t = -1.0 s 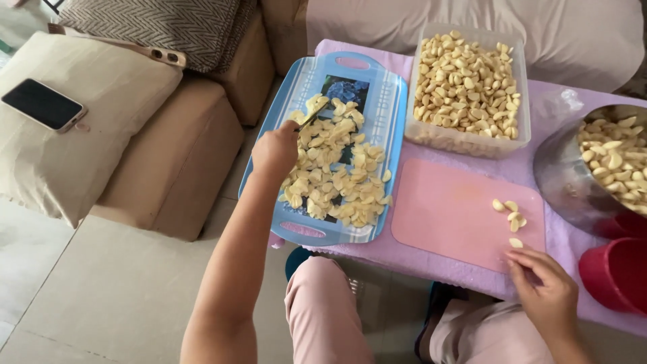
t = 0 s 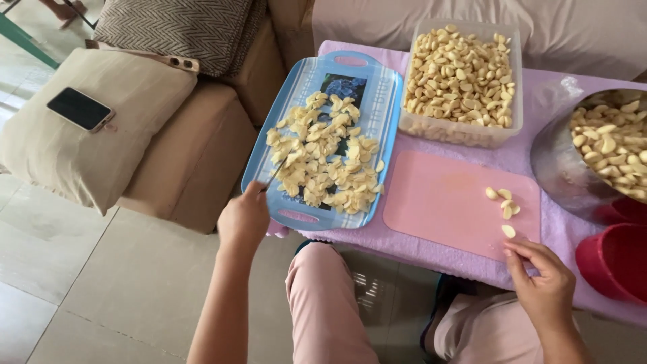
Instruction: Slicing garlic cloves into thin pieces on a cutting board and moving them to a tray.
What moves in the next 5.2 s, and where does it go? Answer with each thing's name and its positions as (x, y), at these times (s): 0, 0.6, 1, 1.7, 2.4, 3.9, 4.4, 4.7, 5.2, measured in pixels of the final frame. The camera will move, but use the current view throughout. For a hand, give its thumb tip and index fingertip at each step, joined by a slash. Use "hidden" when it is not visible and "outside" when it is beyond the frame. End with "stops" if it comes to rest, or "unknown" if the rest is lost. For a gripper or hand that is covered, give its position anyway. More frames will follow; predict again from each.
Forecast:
black-handled knife: (275, 174) (329, 177) (312, 178) (345, 203) (312, 203) (340, 176) (430, 194) (472, 155) (462, 158)
left hand: (257, 194)/(263, 191) (314, 202)/(318, 197) (309, 194)/(312, 185) (331, 234)/(331, 222) (309, 220)/(309, 210) (335, 190)/(338, 173) (407, 218)/(414, 201) (448, 180)/(455, 163) (439, 186)/(443, 170)
right hand: (509, 250)/(507, 245) (633, 246)/(636, 235) (625, 255)/(621, 248) (621, 240)/(637, 234) (629, 248)/(618, 239) outside outside (597, 161)/(585, 150) (630, 133)/(623, 124)

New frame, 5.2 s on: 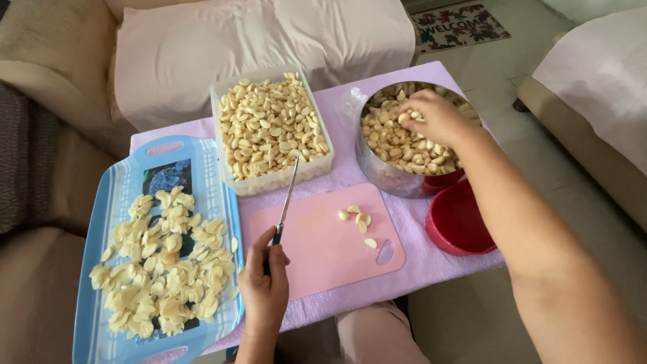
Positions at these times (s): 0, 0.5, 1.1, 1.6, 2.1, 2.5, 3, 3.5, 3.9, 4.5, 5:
black-handled knife: (284, 212) (289, 211) (285, 210) (286, 212) (288, 213) (290, 215) (290, 215) (295, 216) stops
handful of peeled garlic cloves: (409, 117) (410, 121) (410, 125) (419, 121) (411, 122) (403, 123) (393, 125) (391, 124) (382, 137) hidden hidden
left hand: (276, 250)/(274, 231) (281, 250)/(278, 231) (277, 248)/(274, 229) (277, 250)/(275, 231) (278, 249)/(277, 231) (280, 251)/(278, 232) (282, 248)/(280, 230) (284, 249)/(283, 230) stops
right hand: (402, 124)/(397, 117) (391, 161)/(380, 143) (407, 135)/(390, 129) (414, 132)/(410, 121) (395, 163)/(391, 152) (404, 151)/(395, 141) (392, 130)/(389, 125) (382, 135)/(378, 122) (384, 144)/(366, 135) (382, 152)/(369, 134) (374, 138)/(364, 129)

